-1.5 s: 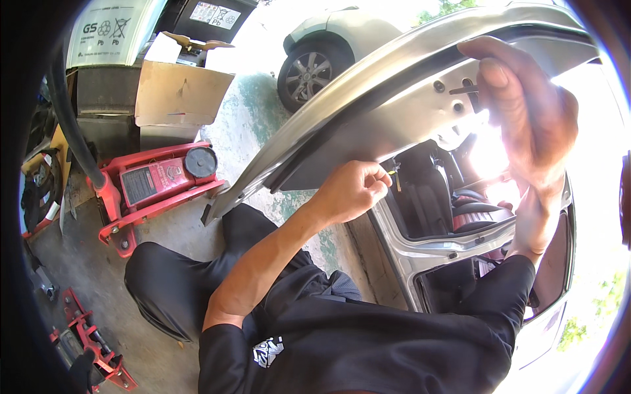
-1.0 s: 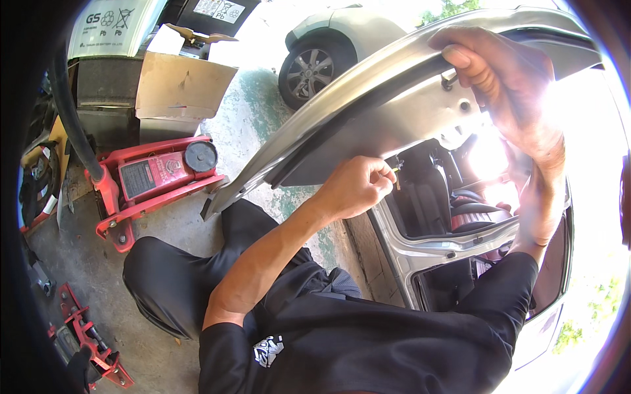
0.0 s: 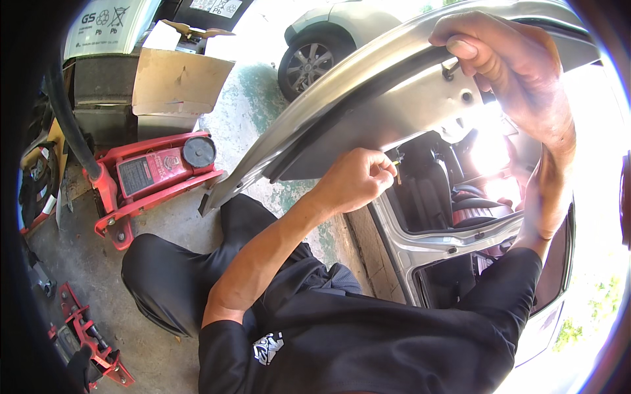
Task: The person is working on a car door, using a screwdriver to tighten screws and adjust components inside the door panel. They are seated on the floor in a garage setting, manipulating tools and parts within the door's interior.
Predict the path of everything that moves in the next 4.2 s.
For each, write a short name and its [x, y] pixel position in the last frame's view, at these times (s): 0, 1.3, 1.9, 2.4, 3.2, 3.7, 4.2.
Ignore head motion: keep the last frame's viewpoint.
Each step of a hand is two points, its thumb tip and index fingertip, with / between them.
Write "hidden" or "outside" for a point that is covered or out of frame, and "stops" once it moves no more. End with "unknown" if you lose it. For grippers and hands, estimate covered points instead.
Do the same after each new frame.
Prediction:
L-shaped metal Torx key: [454, 67] [445, 71] hidden hidden [470, 60] hidden hidden
left hand: [387, 176]/[389, 179] [381, 173]/[384, 175] [385, 175]/[385, 178] [386, 177]/[387, 178] [377, 175]/[382, 176] [376, 175]/[382, 175] [370, 175]/[376, 174]
right hand: [456, 54]/[439, 39] [435, 61]/[455, 46] [407, 42]/[401, 18] [429, 46]/[424, 40] [458, 93]/[437, 49] [456, 59]/[474, 48] [402, 35]/[418, 35]

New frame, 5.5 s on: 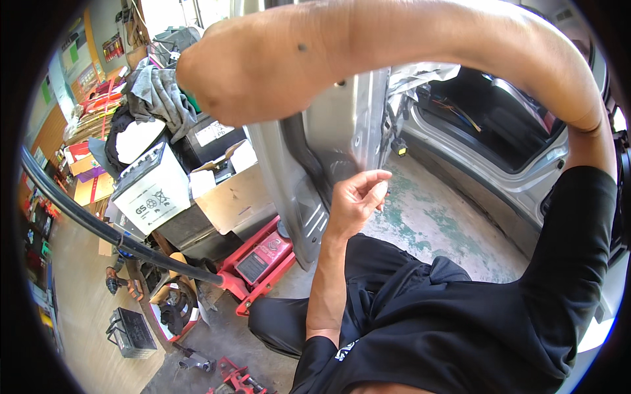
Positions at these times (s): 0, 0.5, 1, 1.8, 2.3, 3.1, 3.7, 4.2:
L-shaped metal Torx key: hidden [445, 93] [436, 147] [425, 154] [416, 135] [416, 117] [427, 144] [457, 185]
left hand: [380, 186]/[385, 177] [322, 167]/[316, 154] [311, 108]/[304, 97] [306, 111]/[292, 106] [308, 119]/[293, 114] [295, 119]/[283, 120] [327, 125]/[331, 101] [355, 122]/[348, 95]
right hand: [279, 33]/[259, 19] [502, 12]/outside [457, 103]/[438, 96] [445, 117]/[431, 113] [429, 94]/[419, 93] [431, 74]/[424, 73] [484, 109]/[463, 87] [526, 163]/[508, 131]

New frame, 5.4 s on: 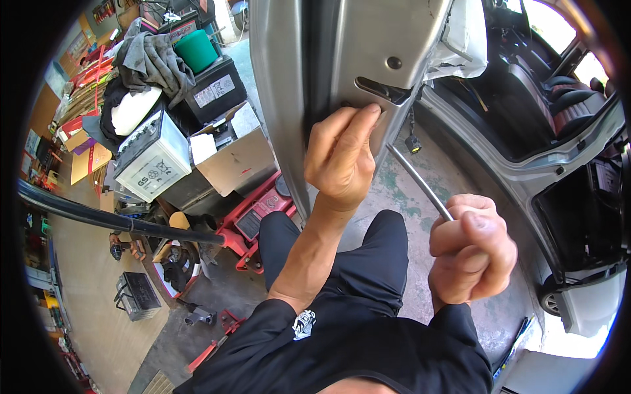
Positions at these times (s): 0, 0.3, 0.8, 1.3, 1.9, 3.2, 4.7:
L-shaped metal Torx key: [424, 186] [404, 177] [381, 165] [377, 157] [374, 155] [370, 162] [347, 144]
small dark latch screw: hidden [380, 111] [381, 111] [379, 110] [382, 110] [385, 111] [369, 105]
left hand: [371, 118]/[371, 105] [372, 118]/[365, 104] [370, 129]/[366, 109] [374, 133]/[371, 111] [376, 141]/[372, 112] [374, 140]/[371, 115] [363, 135]/[357, 108]
right hand: [470, 259]/[464, 211] [406, 226]/[384, 200] [378, 205]/[339, 176] [371, 200]/[329, 166] [358, 199]/[324, 152] [321, 224]/[366, 168] [315, 197]/[315, 185]

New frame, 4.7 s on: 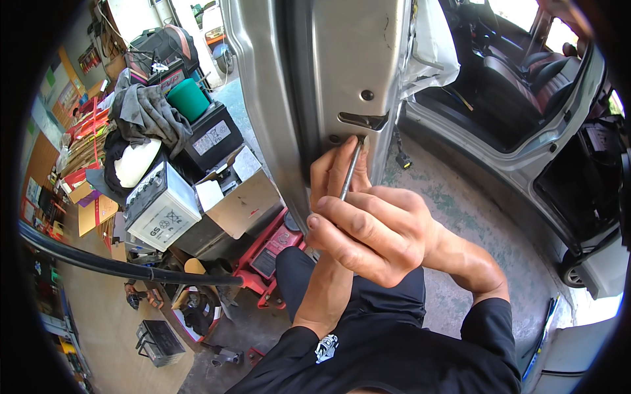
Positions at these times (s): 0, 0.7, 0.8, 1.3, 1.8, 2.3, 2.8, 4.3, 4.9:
L-shaped metal Torx key: [349, 177] [354, 175] [353, 170] [354, 166] [346, 159] [345, 167] [344, 155] [348, 178] [349, 176]
right hand: [329, 228]/[328, 218] [327, 197]/[286, 209] [327, 201]/[288, 206] [317, 217]/[312, 190] [322, 238]/[306, 208] [320, 239]/[310, 209] [315, 210]/[304, 190] [334, 230]/[335, 202] [332, 234]/[334, 203]

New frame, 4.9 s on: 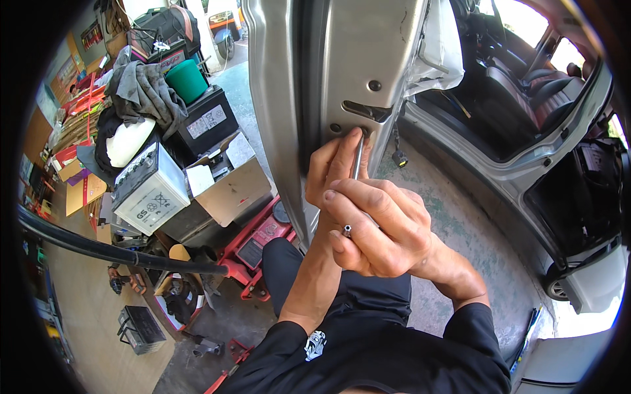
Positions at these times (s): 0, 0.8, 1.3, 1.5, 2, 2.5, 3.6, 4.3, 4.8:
L-shaped metal Torx key: [356, 167] [343, 162] [344, 164] [347, 160] [371, 175] [357, 168] [357, 162] [358, 180] [358, 175]
left hand: [365, 162]/[357, 133] [345, 156]/[341, 135] [351, 159]/[338, 134] [352, 155]/[339, 133] [359, 157]/[358, 134] [347, 153]/[347, 133] [361, 165]/[352, 133] [356, 175]/[360, 156] [368, 209]/[369, 199]
right hand: [334, 226]/[337, 194] [306, 215]/[324, 203] [338, 245]/[313, 219] [344, 242]/[321, 225] [335, 211]/[320, 179] [344, 215]/[356, 201] [326, 212]/[291, 168] [339, 215]/[335, 198] [374, 197]/[373, 179]

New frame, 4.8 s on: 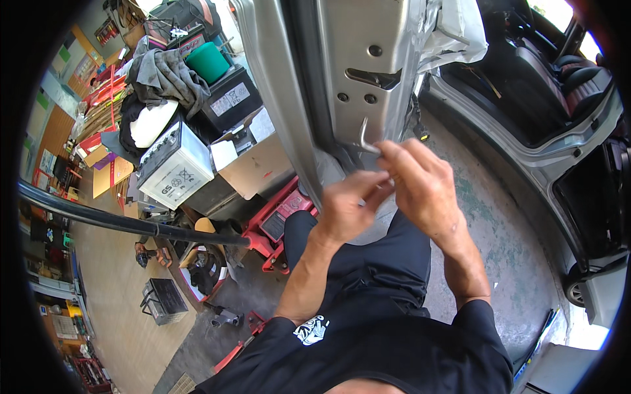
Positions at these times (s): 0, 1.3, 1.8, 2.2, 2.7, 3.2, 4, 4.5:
L-shaped metal Torx key: [368, 145] [369, 129] [368, 124] [360, 118] [359, 124] [359, 130] [367, 107] [373, 122]
left hand: [382, 182]/[383, 171] [348, 112]/[365, 124] [344, 107]/[363, 119] [338, 99]/[356, 113] [355, 112]/[354, 113] [349, 112]/[357, 120] [343, 106]/[362, 115] [352, 103]/[366, 120]
right hand: [386, 169]/[383, 149] [395, 160]/[405, 156] [395, 157]/[402, 144] [390, 154]/[401, 145] [348, 137]/[349, 131] [370, 157]/[370, 147] [416, 132]/[427, 124] [396, 135]/[412, 148]

